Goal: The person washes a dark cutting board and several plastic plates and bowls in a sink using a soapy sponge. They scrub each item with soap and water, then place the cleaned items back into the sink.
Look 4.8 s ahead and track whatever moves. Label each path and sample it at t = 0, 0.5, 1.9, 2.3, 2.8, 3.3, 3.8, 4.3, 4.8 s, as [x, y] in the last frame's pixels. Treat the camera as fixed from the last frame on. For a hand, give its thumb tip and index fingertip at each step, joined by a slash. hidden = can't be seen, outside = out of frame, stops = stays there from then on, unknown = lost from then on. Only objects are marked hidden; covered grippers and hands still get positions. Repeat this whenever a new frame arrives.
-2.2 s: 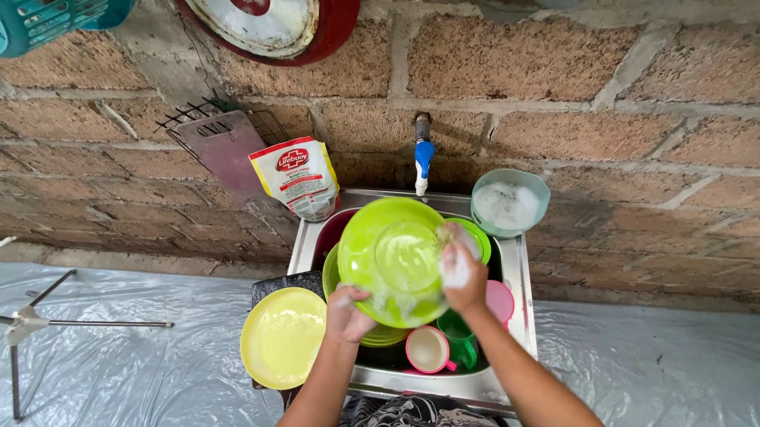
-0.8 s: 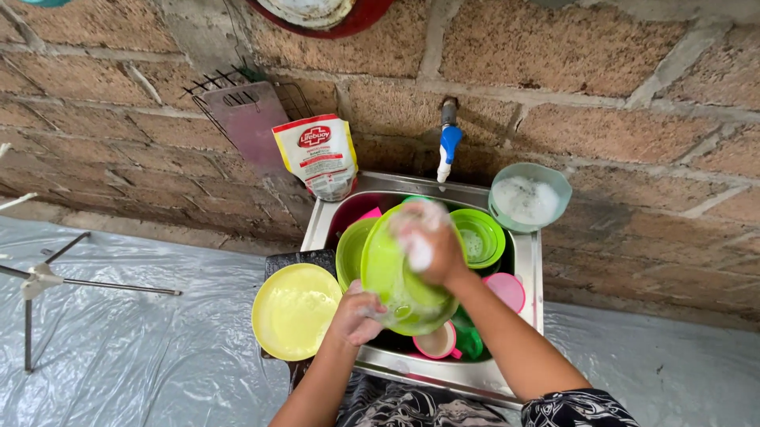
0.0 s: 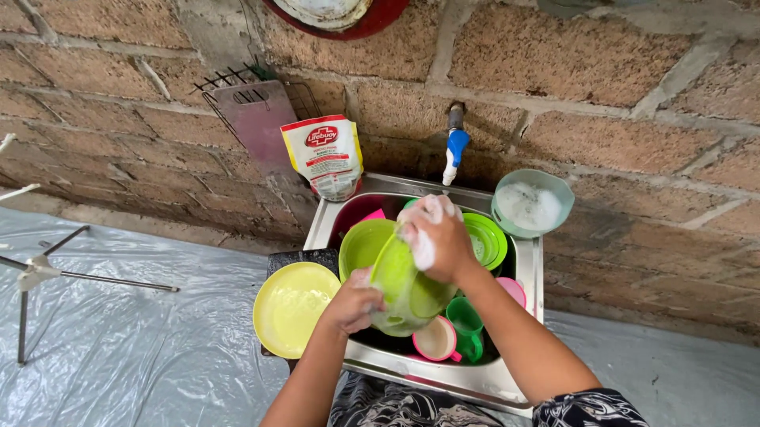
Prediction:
lime green plastic plate: [412, 275] [411, 267] [434, 255] [445, 263] [457, 265] [425, 248] [429, 242] [437, 246] [439, 254]
soapy sponge: [425, 225] [433, 213] [467, 221] [427, 245] [425, 257] [474, 245] [461, 289] [499, 281] [504, 236]
left hand: [388, 309]/[396, 286] [379, 304]/[380, 285] [400, 291]/[407, 262] [407, 293]/[420, 268] [413, 297]/[421, 276] [394, 294]/[395, 268] [461, 291]/[460, 254] [396, 261]/[365, 222] [409, 292]/[407, 257]
right hand: [403, 232]/[410, 231] [414, 214]/[415, 210] [462, 214]/[462, 200] [399, 270]/[397, 249] [398, 270]/[399, 264] [478, 231]/[479, 222] [456, 254]/[459, 240] [479, 249]/[492, 248] [483, 229]/[501, 223]

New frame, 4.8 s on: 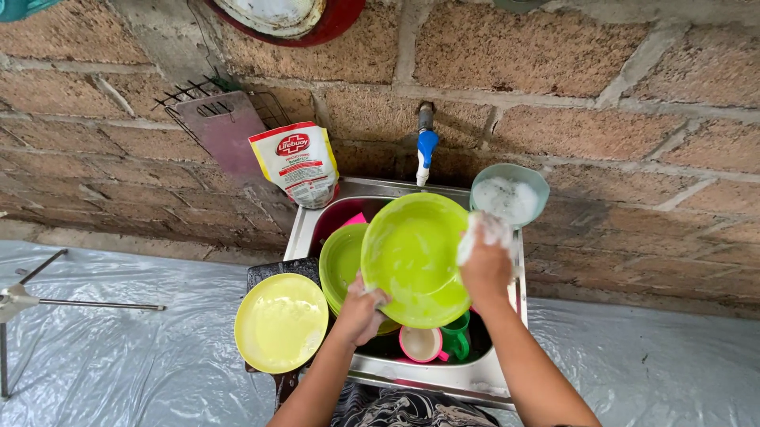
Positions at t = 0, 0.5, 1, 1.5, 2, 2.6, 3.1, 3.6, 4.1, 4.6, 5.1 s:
lime green plastic plate: [419, 260] [424, 258] [431, 267] [428, 265] [421, 268] [398, 245] [372, 250] [283, 280] [272, 329] [279, 322] [273, 328]
soapy sponge: [482, 237] [402, 261] [429, 221] [435, 224] [411, 227] [380, 285] [435, 249] [363, 319] [343, 346] [357, 342] [362, 334]
left hand: [391, 301]/[388, 265] [388, 296]/[385, 265] [387, 306]/[389, 273] [385, 305]/[387, 264] [380, 306]/[379, 270] [352, 269]/[355, 261] [323, 273]/[326, 264] [247, 308]/[243, 304] [247, 362]/[238, 372] [261, 351]/[246, 364] [261, 343]/[216, 340]
right hand: [460, 232]/[479, 225] [371, 288]/[374, 253] [418, 239]/[407, 230] [414, 227]/[420, 193] [395, 246]/[386, 216] [352, 301]/[358, 284] [420, 248]/[420, 244] [335, 309]/[346, 303] [322, 342]/[343, 318] [338, 331]/[352, 323] [340, 348]/[352, 331]

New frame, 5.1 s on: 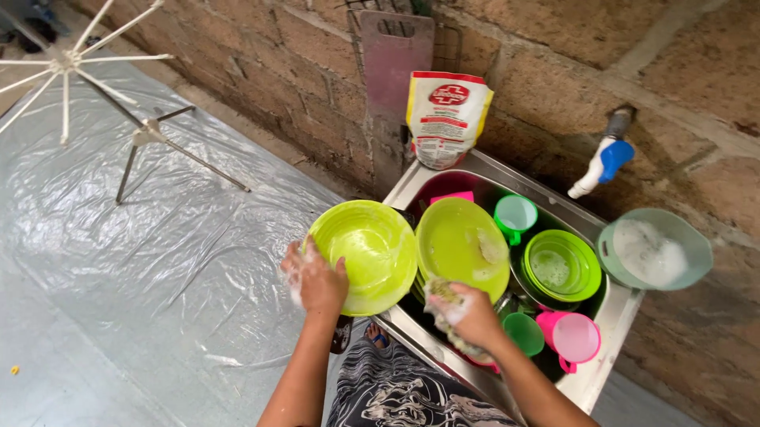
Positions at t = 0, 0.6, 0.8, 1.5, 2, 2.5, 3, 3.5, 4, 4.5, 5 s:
lime green plastic plate: [463, 250] [463, 254] [464, 255] [471, 248] [511, 259] [523, 254] [520, 267] [524, 269] [535, 271] [548, 264] [527, 264]
soapy sponge: [445, 306] [523, 303] [535, 308] [546, 276] [502, 249] [534, 293] [654, 257] [630, 249] [642, 239] [559, 256] [578, 268]
left hand: [342, 261]/[307, 238] [426, 241]/[417, 223] [420, 235]/[411, 219] [443, 219]/[436, 205] [483, 224]/[478, 217] [501, 224]/[496, 212] [478, 263]/[478, 234] [480, 274]/[479, 250] [493, 277]/[492, 253] [500, 283]/[504, 250] [483, 282]/[491, 248]
right hand: [421, 307]/[435, 298] [522, 284]/[530, 287] [519, 289]/[526, 293] [544, 259]/[555, 251] [487, 253]/[480, 244] [530, 308]/[510, 298] [670, 245]/[681, 222] [614, 262]/[626, 236] [697, 214]/[667, 227] [542, 264]/[568, 235] [565, 269]/[571, 252]

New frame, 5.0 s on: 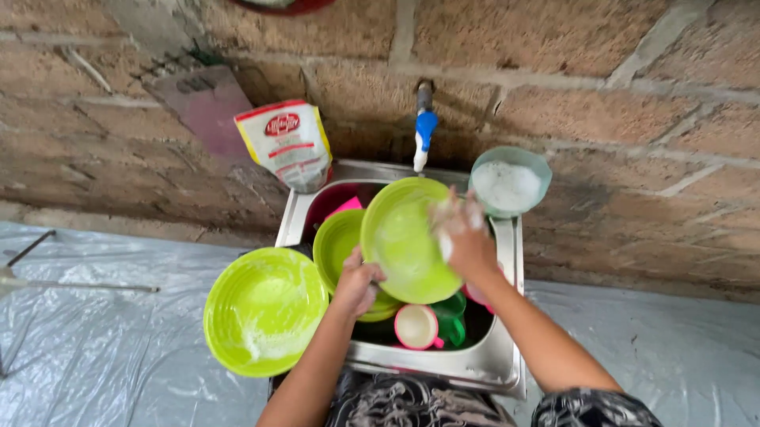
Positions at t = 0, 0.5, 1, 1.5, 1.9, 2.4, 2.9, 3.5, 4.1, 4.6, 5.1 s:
lime green plastic plate: [417, 241] [412, 250] [426, 260] [451, 255] [439, 243] [443, 243] [458, 256] [468, 261] [464, 256] [446, 244] [470, 263]
soapy sponge: [451, 225] [403, 278] [390, 250] [449, 213] [459, 257] [424, 256] [445, 219] [468, 214] [482, 215] [477, 253] [429, 237]
left hand: [387, 278]/[382, 243] [372, 289]/[368, 256] [385, 295]/[384, 259] [408, 288]/[406, 248] [394, 274]/[395, 241] [396, 270]/[400, 238] [410, 282]/[418, 247] [415, 282]/[423, 242] [414, 280]/[422, 241] [402, 270]/[402, 240] [416, 280]/[424, 250]
right hand: [441, 232]/[440, 215] [400, 300]/[378, 274] [366, 283]/[378, 226] [453, 235]/[444, 175] [435, 265]/[427, 239] [409, 266]/[401, 235] [435, 242]/[439, 189] [457, 235]/[463, 184] [475, 230]/[485, 181] [464, 270]/[464, 240] [408, 258]/[419, 211]

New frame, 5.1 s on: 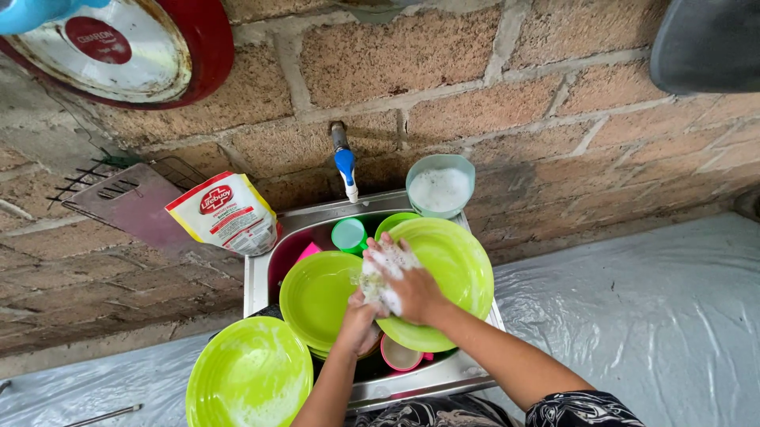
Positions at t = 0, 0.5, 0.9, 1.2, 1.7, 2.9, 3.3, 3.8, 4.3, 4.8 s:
lime green plastic plate: [431, 283] [437, 292] [406, 264] [411, 263] [394, 260] [407, 263] [426, 279] [416, 278] [393, 273] [407, 280]
soapy sponge: [384, 273] [388, 267] [442, 233] [394, 292] [432, 286] [422, 281] [403, 244] [392, 285] [414, 284] [431, 235]
left hand: [386, 316]/[386, 284] [387, 314]/[389, 291] [374, 299]/[366, 268] [371, 287]/[367, 278] [361, 302]/[352, 289] [375, 300]/[366, 276] [383, 288]/[388, 278] [371, 289]/[377, 282] [350, 285]/[354, 279] [364, 294]/[369, 283]
right hand: [369, 299]/[366, 251] [369, 303]/[369, 263] [424, 240]/[436, 207] [362, 300]/[378, 260] [425, 303]/[405, 287] [413, 304]/[412, 264] [405, 267]/[384, 214] [391, 304]/[374, 254] [405, 311]/[401, 269] [421, 253]/[420, 205]

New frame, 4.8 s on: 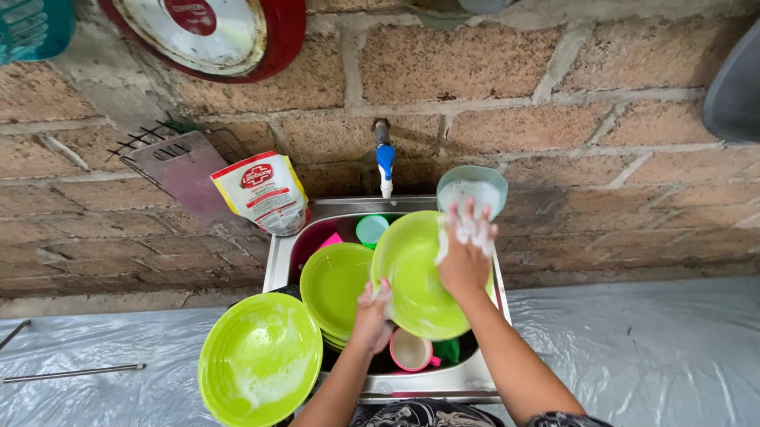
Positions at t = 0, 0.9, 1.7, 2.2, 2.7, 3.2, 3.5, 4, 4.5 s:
lime green plastic plate: [431, 275] [425, 278] [449, 259] [426, 261] [433, 264] [447, 273] [439, 284] [455, 273] [433, 275]
soapy sponge: [461, 235] [446, 253] [495, 261] [489, 255] [428, 251] [416, 279] [459, 235] [425, 261] [486, 238]
left hand: [388, 282]/[392, 273] [377, 279]/[387, 271] [404, 262]/[406, 242] [387, 256]/[400, 251] [407, 291]/[410, 270] [413, 312]/[416, 290] [418, 320]/[421, 291] [412, 314]/[415, 288] [400, 296]/[401, 270]
right hand: [448, 252]/[454, 204] [427, 252]/[444, 222] [461, 258]/[475, 247] [481, 258]/[492, 239] [405, 273]/[401, 245] [393, 294]/[394, 275] [439, 229]/[431, 225] [408, 280]/[394, 266] [481, 230]/[478, 221]

